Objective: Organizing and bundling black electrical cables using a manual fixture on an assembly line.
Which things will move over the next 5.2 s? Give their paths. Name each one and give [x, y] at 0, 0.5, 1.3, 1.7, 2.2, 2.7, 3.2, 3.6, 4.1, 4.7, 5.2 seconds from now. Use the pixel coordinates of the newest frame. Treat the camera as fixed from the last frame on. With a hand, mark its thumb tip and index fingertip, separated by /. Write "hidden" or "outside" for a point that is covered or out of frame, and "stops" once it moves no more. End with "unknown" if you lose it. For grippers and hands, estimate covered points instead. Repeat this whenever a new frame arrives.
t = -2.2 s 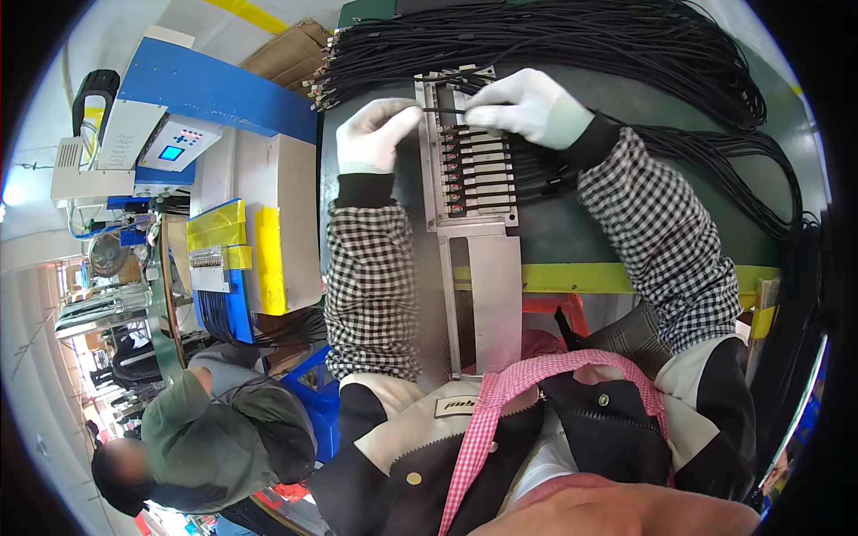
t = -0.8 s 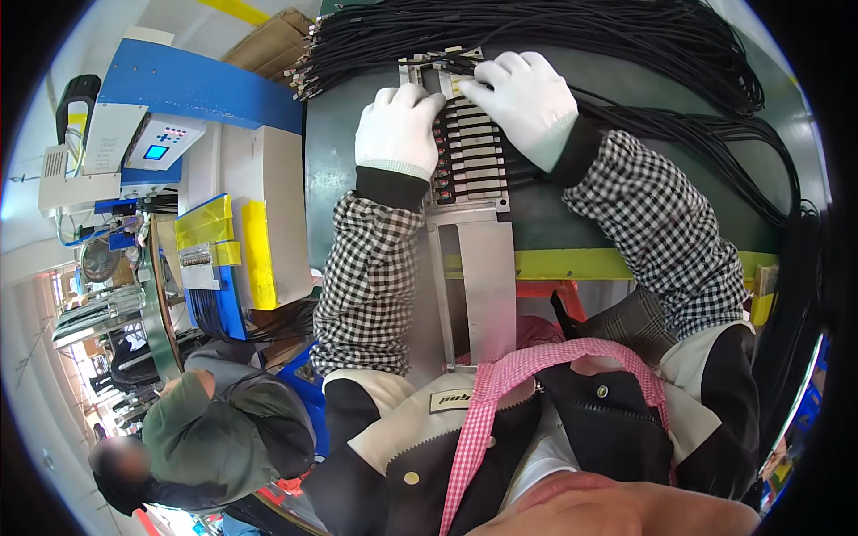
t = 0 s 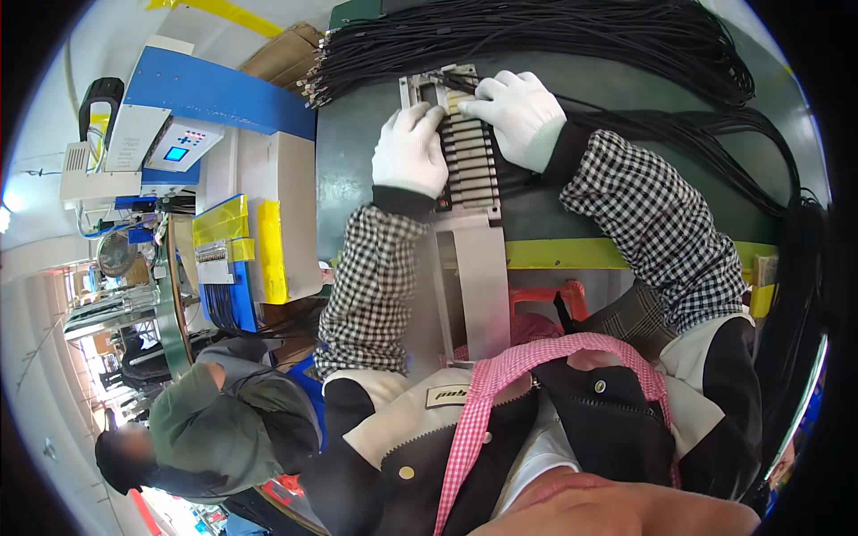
bunch of black cables: [526, 174] [532, 185] [535, 188] [531, 192] [538, 191] [538, 194] [539, 185] [535, 195] stops
left hand: [434, 140]/[442, 114] [425, 127]/[424, 109] [453, 147]/[446, 135] [453, 154]/[445, 136] [454, 156]/[449, 144] [448, 137]/[446, 136] [425, 130]/[417, 120] [421, 152]/[417, 131] [427, 146]/[425, 124] [446, 151]/[449, 133] [416, 105]/[413, 91]
right hand: [492, 117]/[468, 104] [501, 120]/[497, 103] [462, 121]/[474, 154] [461, 130]/[480, 161] [472, 151]/[491, 171] [469, 143]/[482, 151] [483, 117]/[478, 127] [485, 122]/[471, 112] [474, 125]/[459, 111] [510, 127]/[497, 109] [486, 108]/[483, 95]

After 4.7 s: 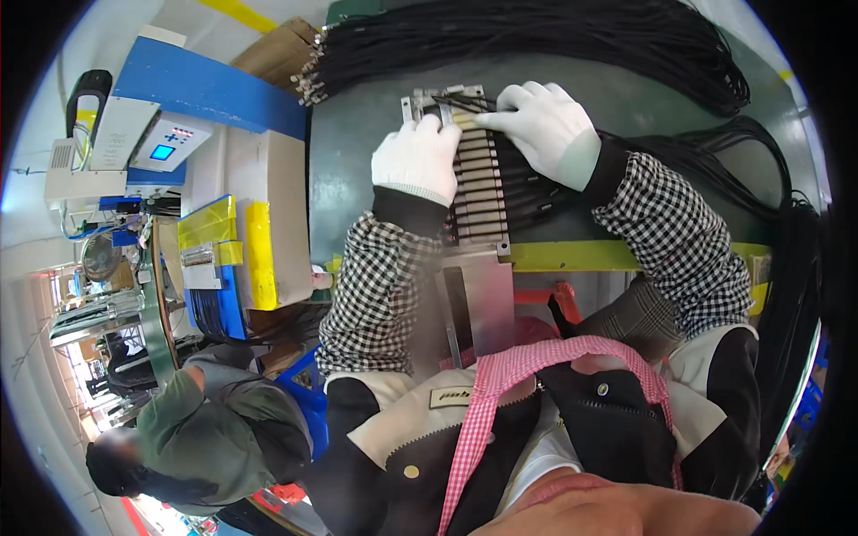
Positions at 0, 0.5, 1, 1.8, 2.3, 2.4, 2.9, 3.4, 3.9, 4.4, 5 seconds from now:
bunch of black cables: [536, 194] [540, 195] [543, 184] [535, 188] [533, 197] [530, 199] [521, 184] [532, 185] [534, 190] [540, 186] [541, 192]
left hand: [446, 152]/[449, 134] [415, 105]/[412, 90] [405, 90]/[405, 87] [409, 122]/[396, 115] [427, 135]/[431, 115] [441, 138]/[446, 119] [446, 136]/[444, 121] [415, 112]/[419, 96] [411, 108]/[414, 96] [418, 118]/[419, 104] [417, 130]/[428, 112]
right hand: [512, 128]/[499, 111] [487, 109]/[484, 96] [487, 77]/[478, 59] [493, 115]/[485, 102] [489, 116]/[474, 103] [491, 116]/[476, 102] [501, 97]/[491, 79] [488, 82]/[486, 73] [453, 125]/[445, 123] [476, 105]/[465, 92] [470, 110]/[462, 100]

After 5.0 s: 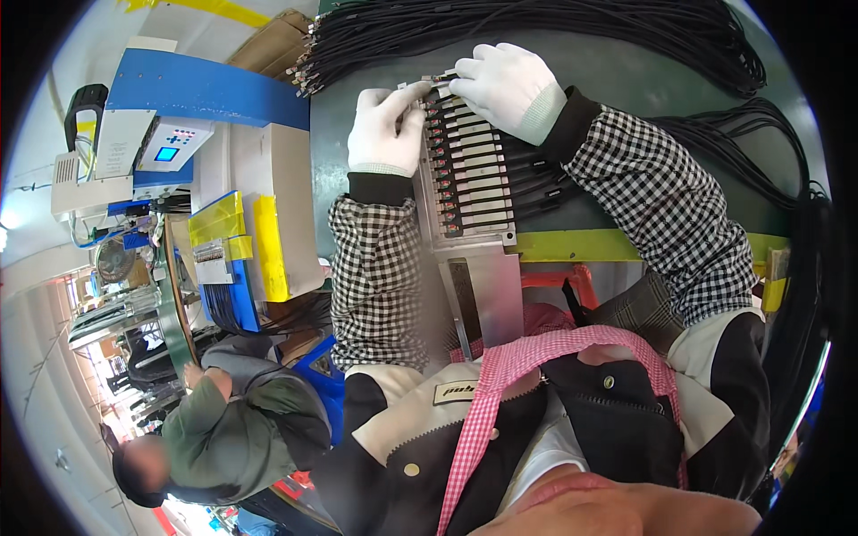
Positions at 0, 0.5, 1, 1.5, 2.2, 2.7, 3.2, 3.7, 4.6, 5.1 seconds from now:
metal cable fixture with hinged lid: [468, 172] [468, 172] [468, 172] [468, 172] [468, 172] [468, 172] [468, 172] [468, 172] [451, 150] [467, 160]
left hand: [414, 116]/[424, 97] [415, 121]/[431, 103] [421, 83]/[417, 73] [418, 92]/[406, 74] [428, 98]/[442, 81] [448, 103]/[461, 88] [435, 89]/[431, 83] [439, 276]/[396, 249] [378, 138]/[381, 153] [414, 155]/[385, 168]
right hand: [468, 91]/[458, 82] [500, 97]/[487, 83] [476, 83]/[465, 64] [475, 78]/[474, 67] [487, 80]/[474, 69] [524, 81]/[479, 63] [531, 66]/[490, 49] [491, 79]/[464, 62] [515, 33]/[513, 21] [480, 81]/[468, 64]

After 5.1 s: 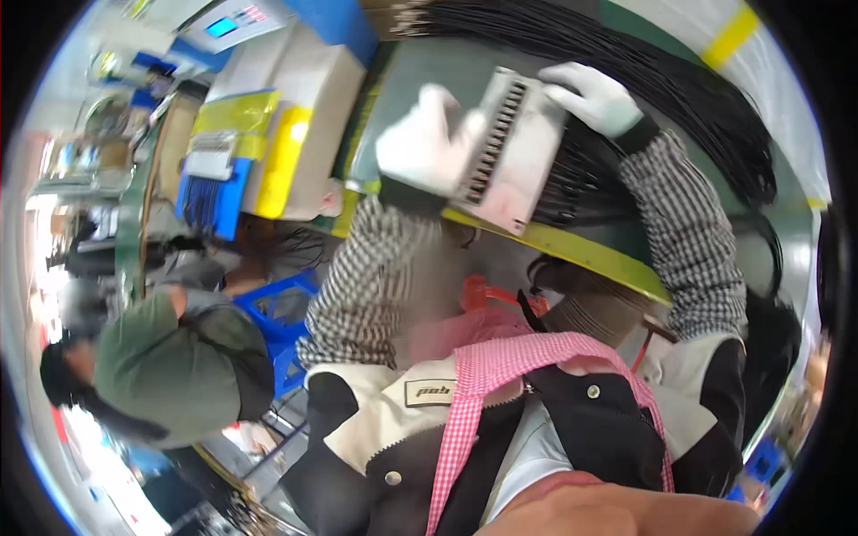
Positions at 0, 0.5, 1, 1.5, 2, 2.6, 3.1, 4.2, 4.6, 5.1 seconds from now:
metal cable fixture with hinged lid: [509, 150] [481, 212] [476, 264] [478, 236] [492, 303] [446, 219] [267, 32] [234, 117] [227, 128] [225, 109]
metal cable fixture with hinged lid: [209, 157] [209, 157] [209, 157] [196, 162] [438, 68] [460, 71] [460, 71] [460, 71] [460, 71] [470, 81]
bunch of black cables: [587, 181] [547, 248] [511, 288] [528, 284] [559, 362] [511, 310] [354, 246] [163, 279] [166, 290] [203, 161]
bunch of black cables: [201, 212] [201, 212] [201, 212] [215, 217] [339, 184] [290, 224] stops
left hand: [484, 119]/[449, 118] [478, 273]/[479, 238] [466, 296]/[469, 253] [462, 308]/[470, 265] [446, 346]/[460, 297] [377, 269]/[396, 209] [278, 444]/[436, 427] [178, 315]/[176, 277] [173, 313]/[172, 277] [244, 294]/[233, 289]
right hand: [555, 92]/[548, 74] [506, 147]/[491, 114] [234, 168]/[229, 114] [224, 179]/[211, 155] [505, 104]/[473, 45] [540, 233]/[523, 212] [343, 54]/[295, 1] [244, 144]/[239, 126] [237, 148]/[249, 149] [281, 155]/[294, 141]

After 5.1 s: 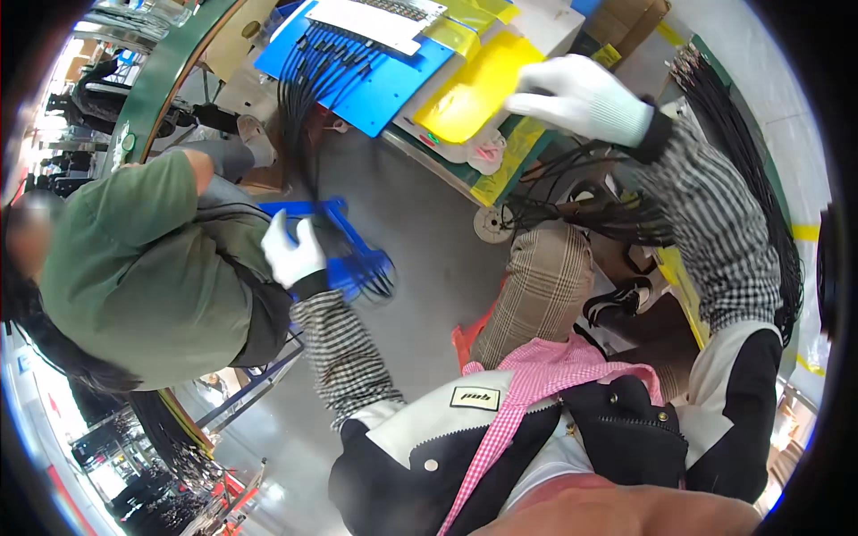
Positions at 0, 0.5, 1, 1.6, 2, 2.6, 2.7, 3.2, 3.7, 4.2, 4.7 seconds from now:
metal cable fixture with hinged lid: [695, 169] [689, 174] [675, 161] [660, 155] [670, 189] [750, 253] [727, 230] [686, 230] stops
bunch of black cables: [583, 208] [607, 191] [621, 196] [607, 204] [648, 267] [666, 325] [641, 340] [671, 314] [671, 296] [668, 314] [799, 343]
left hand: [309, 219]/[292, 206] [460, 164]/[425, 138] [550, 123]/[550, 109] [567, 223]/[584, 205] [649, 310]/[643, 330] [674, 350]/[665, 368] [646, 352]/[654, 343] [670, 343]/[667, 355] [670, 337]/[663, 358] [668, 361]/[660, 384] unknown
right hand: [519, 98]/[532, 92] [723, 247]/[715, 243] [694, 249]/[720, 227] [700, 238]/[708, 221] [724, 248]/[714, 247] [703, 99]/[723, 79] [627, 71]/[633, 54] [708, 198]/[704, 170] [720, 249]/[716, 226] [736, 257]/[741, 238] [682, 408]/[683, 364]

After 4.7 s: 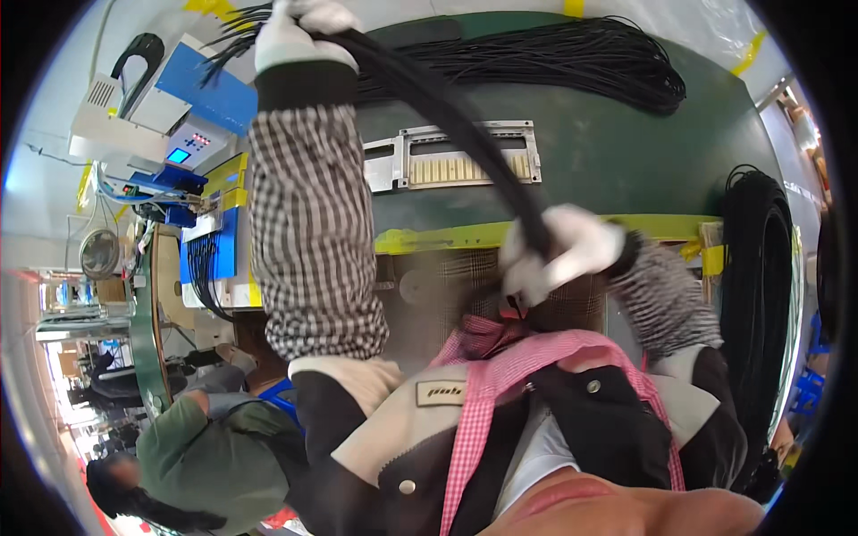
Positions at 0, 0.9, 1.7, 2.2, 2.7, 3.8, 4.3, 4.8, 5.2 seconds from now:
bunch of black cables: [456, 121] [501, 62] hidden hidden hidden hidden hidden hidden hidden
large pile of black cables: [516, 60] [516, 60] [482, 81] [461, 85] [531, 78] [537, 79] [550, 101] stops
small roll of clear wrapping film: hidden hidden hidden hidden hidden [625, 304] [668, 173] [666, 170] [658, 160]
left hand: outside [391, 43]/[415, 52] [598, 48]/[582, 51] [588, 88]/[562, 63] [546, 101]/[536, 58] [551, 103]/[534, 55] [615, 149]/[625, 156] [654, 191]/[639, 176] [633, 164]/[628, 154]
right hand: [544, 288]/[505, 258] [580, 91]/[574, 53] [605, 86]/[598, 45] [590, 100]/[586, 79] [578, 282]/[586, 274] [644, 308]/[623, 301] [685, 193]/[650, 176] [674, 197]/[651, 174] [672, 178]/[645, 175]

